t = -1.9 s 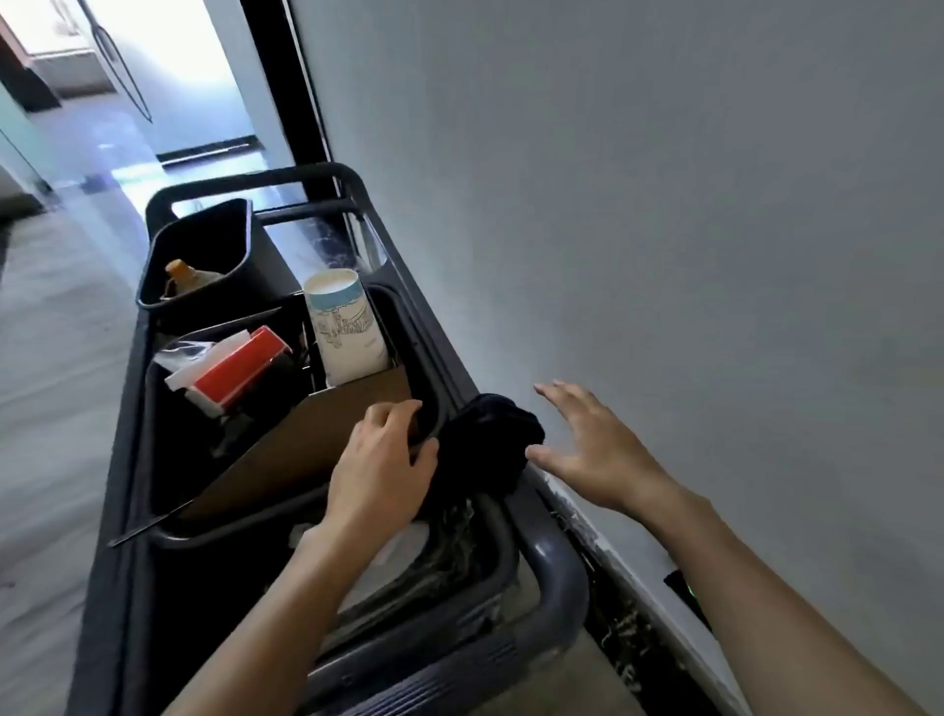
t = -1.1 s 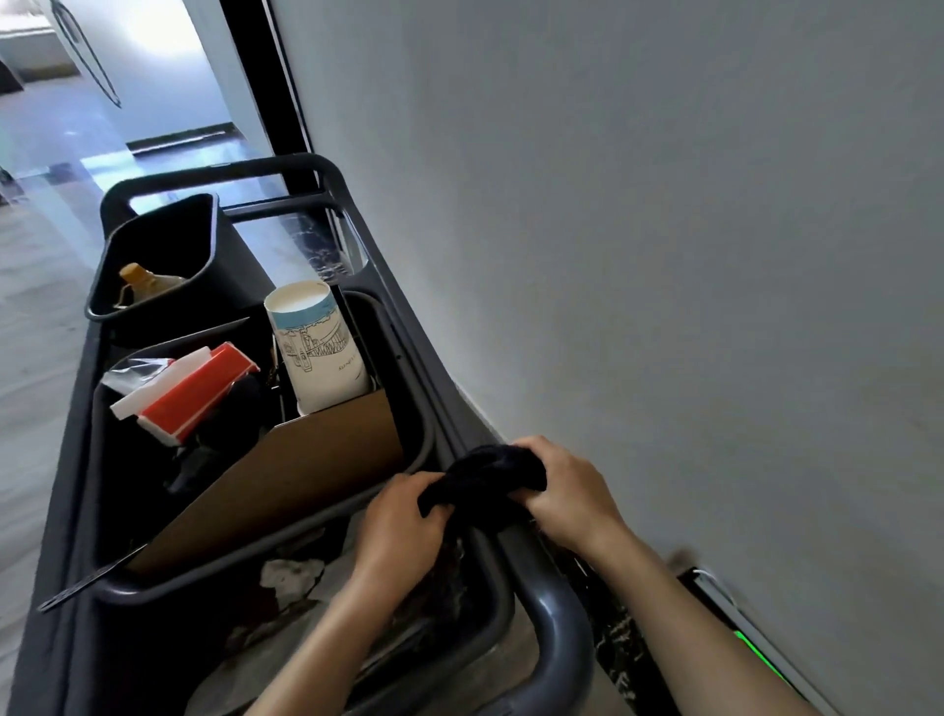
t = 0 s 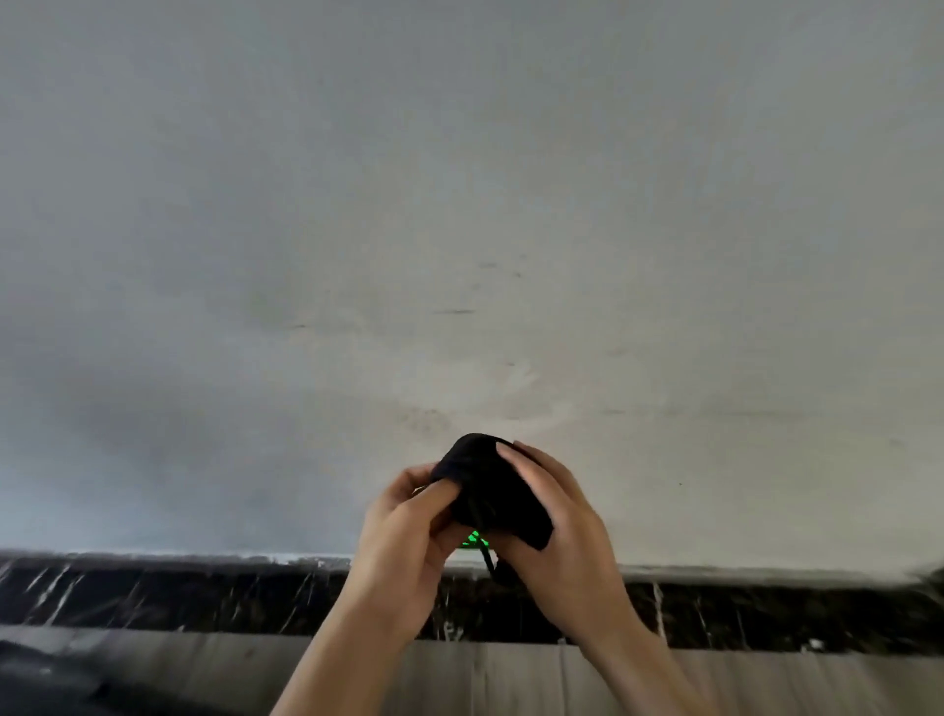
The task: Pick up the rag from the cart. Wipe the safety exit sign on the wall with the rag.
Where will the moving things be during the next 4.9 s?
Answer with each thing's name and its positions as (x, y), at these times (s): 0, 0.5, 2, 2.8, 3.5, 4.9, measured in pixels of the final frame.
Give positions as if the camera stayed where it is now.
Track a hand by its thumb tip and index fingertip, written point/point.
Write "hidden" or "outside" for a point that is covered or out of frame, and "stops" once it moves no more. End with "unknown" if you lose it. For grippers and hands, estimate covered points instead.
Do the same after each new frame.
black cloth rag: (491, 487) (475, 539) (404, 518) (476, 518) (504, 522) (549, 532)
left hand: (454, 487)/(460, 480) (457, 527)/(453, 522) (437, 433)/(443, 410) stops
right hand: (484, 526)/(492, 447) (464, 560)/(472, 532) (407, 544)/(402, 527) (494, 552)/(482, 528) (522, 553)/(508, 524) (540, 538)/(551, 522)

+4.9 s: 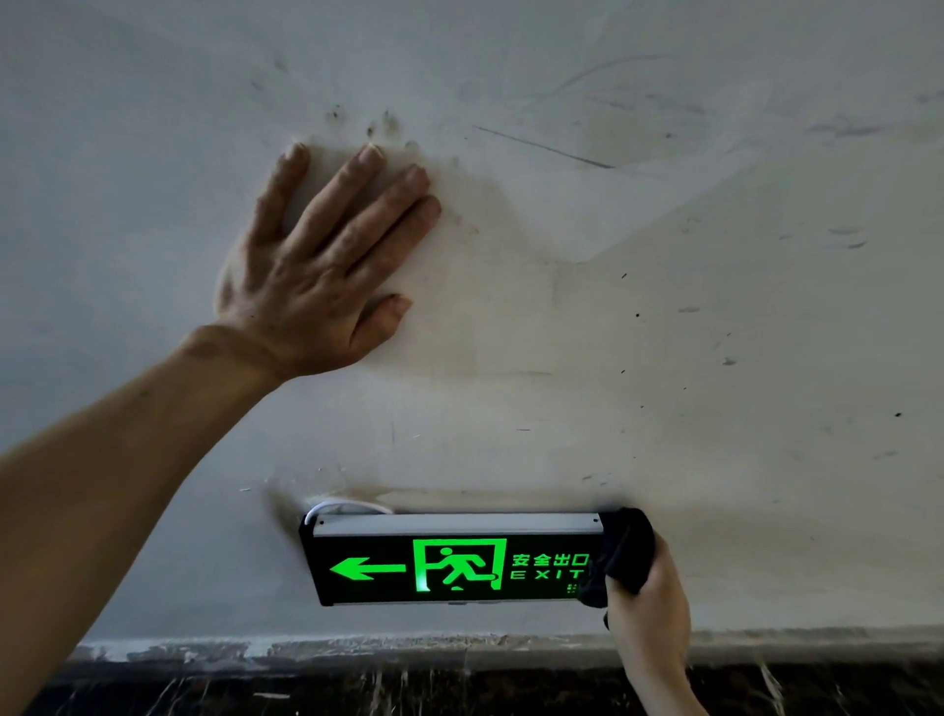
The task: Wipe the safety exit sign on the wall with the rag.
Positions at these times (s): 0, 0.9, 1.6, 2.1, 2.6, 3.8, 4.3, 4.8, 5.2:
black cloth rag: (621, 554) hidden hidden hidden (608, 579) (361, 604) (463, 602) (568, 601) (594, 590)

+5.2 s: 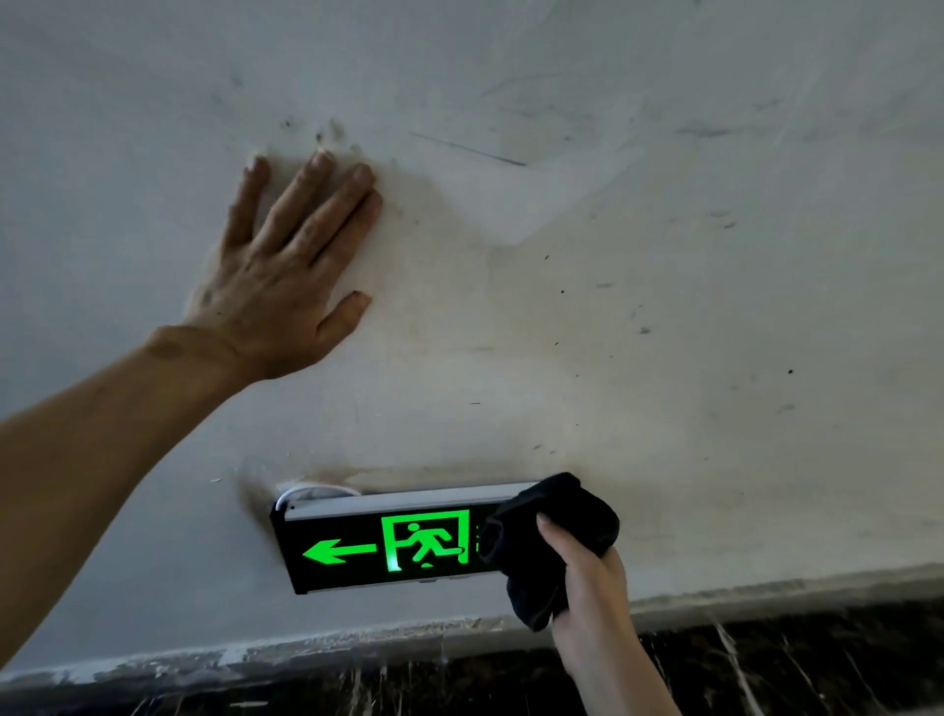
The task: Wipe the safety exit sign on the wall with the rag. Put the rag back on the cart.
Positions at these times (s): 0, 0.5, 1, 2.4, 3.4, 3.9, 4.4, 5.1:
black cloth rag: (546, 542) (418, 505) (191, 546) (313, 644) (450, 285) hidden hidden hidden
left hand: (360, 282)/(359, 184) (406, 519)/(427, 485) (187, 567)/(172, 550) (308, 624)/(304, 625) (379, 328)/(395, 231) unknown
right hand: (535, 519)/(547, 507) (394, 479)/(407, 441) (417, 319)/(396, 238) (412, 308)/(393, 236) (514, 245)/(515, 213) unknown

